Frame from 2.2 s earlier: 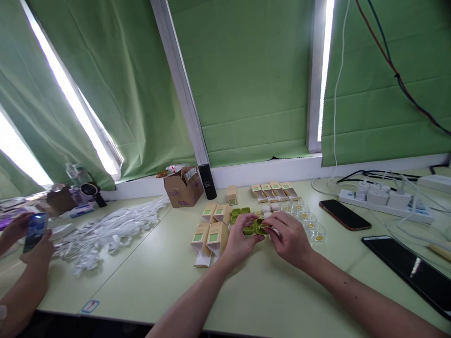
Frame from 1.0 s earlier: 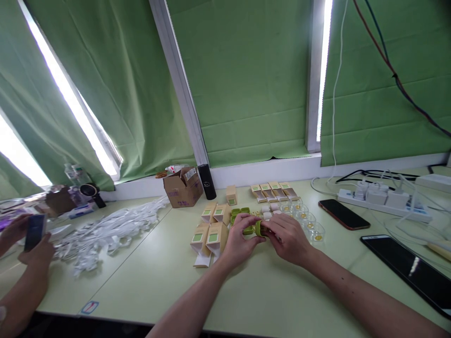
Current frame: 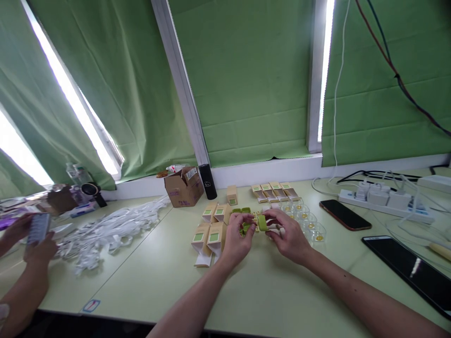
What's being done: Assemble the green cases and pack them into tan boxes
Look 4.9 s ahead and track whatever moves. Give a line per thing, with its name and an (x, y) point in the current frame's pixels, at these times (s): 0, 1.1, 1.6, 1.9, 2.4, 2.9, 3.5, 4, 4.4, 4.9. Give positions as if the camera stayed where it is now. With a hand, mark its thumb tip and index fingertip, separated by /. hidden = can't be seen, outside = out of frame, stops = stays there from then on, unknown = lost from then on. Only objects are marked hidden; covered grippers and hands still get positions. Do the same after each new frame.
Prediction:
left hand: (253, 225)/(254, 220) (254, 226)/(254, 230) (253, 226)/(254, 230) (253, 225)/(253, 230) (252, 225)/(253, 229) (243, 219)/(243, 221) (258, 234)/(257, 215) stops
right hand: (269, 230)/(263, 217) (268, 232)/(262, 220) (268, 232)/(262, 220) (269, 232)/(262, 219) (269, 231)/(263, 219) (271, 228)/(265, 216) (269, 230)/(262, 215) (270, 231)/(261, 225) stops

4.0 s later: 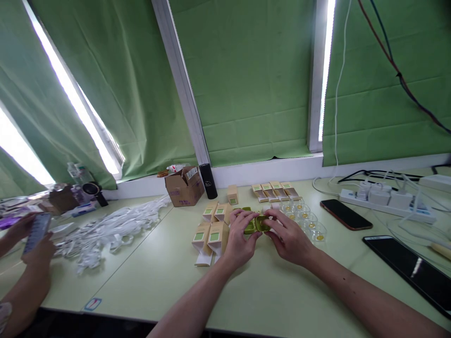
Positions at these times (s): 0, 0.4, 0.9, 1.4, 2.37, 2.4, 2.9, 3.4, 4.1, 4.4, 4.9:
green case cap: (261, 223) (260, 223) (260, 223) (259, 223) (258, 220) (258, 220) (261, 223) (261, 223) (250, 214) stops
white insert: hidden hidden hidden hidden hidden hidden hidden (274, 235) (274, 234) (273, 233) (268, 221)
left hand: (258, 231)/(260, 216) (258, 230)/(260, 216) (258, 230)/(259, 215) (258, 229)/(259, 215) (255, 218)/(251, 225) (255, 217)/(251, 226) (252, 218)/(255, 227) (260, 233)/(258, 214) (249, 218)/(246, 207) (247, 218)/(245, 208) (246, 218)/(243, 206)
right hand: (270, 230)/(261, 224) (269, 230)/(259, 224) (270, 229)/(260, 226) (270, 229)/(258, 226) (269, 229)/(261, 215) (269, 229)/(261, 215) (267, 229)/(263, 216) (268, 225)/(265, 214) (276, 224)/(273, 223) (277, 237)/(272, 231) (268, 223)/(266, 218)

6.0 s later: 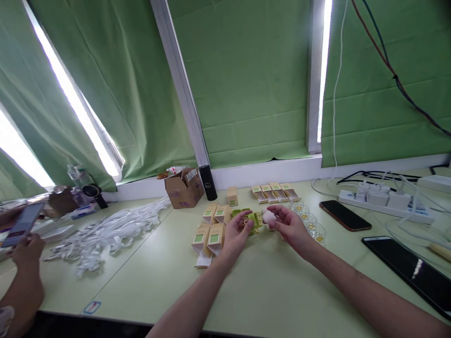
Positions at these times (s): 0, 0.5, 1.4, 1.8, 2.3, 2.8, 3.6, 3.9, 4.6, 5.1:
white insert: (268, 218) (265, 220) (264, 222) (265, 222) (264, 221) (261, 222) (262, 227) stops
left hand: (254, 220)/(252, 212) (255, 221)/(254, 215) (260, 226)/(255, 221) (262, 227)/(256, 223) (264, 233)/(257, 213) (260, 228)/(257, 212) (262, 228)/(262, 216) (263, 226)/(260, 219) (262, 229)/(260, 215) (265, 229)/(263, 217)
right hand: (268, 221)/(268, 210) (266, 222)/(263, 214) (263, 222)/(259, 217) (263, 223)/(258, 219) (264, 221)/(263, 219) (261, 228)/(264, 226) (267, 230)/(258, 223) (267, 231)/(256, 222) (268, 231)/(258, 217) (266, 232)/(257, 222)

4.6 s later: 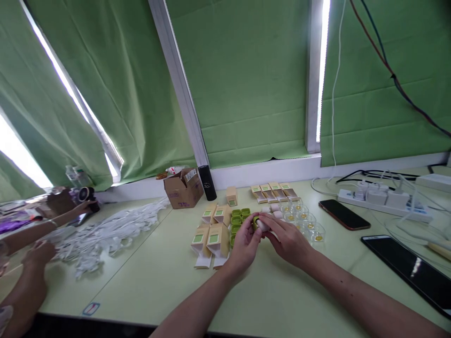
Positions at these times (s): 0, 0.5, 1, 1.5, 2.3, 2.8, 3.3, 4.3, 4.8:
green case cap: (256, 223) (255, 224) (256, 223) (257, 225) (259, 225) (255, 219) (247, 216) (246, 214) (245, 213)
white insert: (261, 224) (260, 226) (259, 225) (260, 220) (261, 221) (261, 221) (255, 217) (252, 215) (251, 214)
clear plastic case: (317, 234) (317, 234) (317, 234) (317, 234) (317, 234) (317, 234) (317, 234) (282, 234) (264, 242)
left hand: (262, 229)/(259, 214) (265, 228)/(263, 217) (263, 226)/(260, 215) (250, 219)/(255, 212) (256, 229)/(259, 216) (258, 223)/(254, 217) (247, 216)/(251, 226) (245, 214)/(247, 223) (244, 214)/(246, 223)
right hand: (267, 230)/(258, 217) (266, 232)/(257, 222) (265, 234)/(258, 217) (264, 228)/(262, 215) (266, 217)/(265, 227) (269, 218)/(267, 226) (279, 205)/(280, 209) (292, 233)/(288, 239) (274, 251)/(260, 232)

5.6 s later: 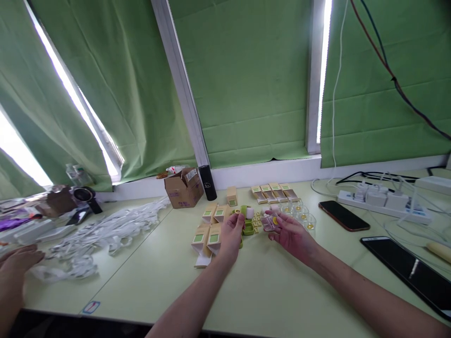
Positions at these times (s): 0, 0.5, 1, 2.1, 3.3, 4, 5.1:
green case cap: (244, 212) (248, 213) (251, 218) (259, 221) stops
white insert: (250, 213) (253, 215) (257, 220) (265, 223) hidden hidden (269, 221)
left hand: (243, 213)/(245, 224) (249, 216)/(250, 223) (253, 219)/(253, 218) (259, 226)/(257, 218) (264, 229)/(252, 216) (262, 227)/(258, 222) (261, 226)/(256, 217)
right hand: (276, 217)/(267, 214) (265, 231)/(267, 215) (266, 228)/(267, 218) (267, 230)/(266, 219) (267, 228)/(268, 213) (265, 230)/(264, 217) (277, 220)/(271, 215)

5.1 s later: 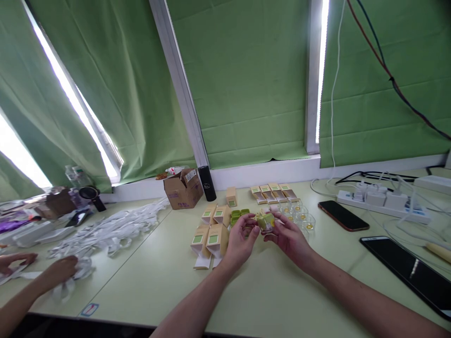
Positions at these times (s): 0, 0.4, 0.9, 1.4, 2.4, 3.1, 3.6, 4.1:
green case cap: (261, 221) (262, 226) (264, 240) stops
clear plastic case: (268, 222) (266, 225) (265, 246) (266, 250) stops
left hand: (260, 227)/(256, 217) (269, 239)/(260, 219) (264, 251)/(267, 235) (270, 261)/(266, 243) (254, 213)/(259, 209) (267, 211)/(264, 205) (251, 197)/(256, 191) (245, 234)/(262, 215)
right hand: (275, 220)/(270, 215) (265, 235)/(269, 215) (280, 218)/(279, 210) (279, 219)/(277, 211) (281, 217)/(276, 216) (281, 217)/(276, 217) (283, 214)/(279, 214) (278, 206)/(276, 203)

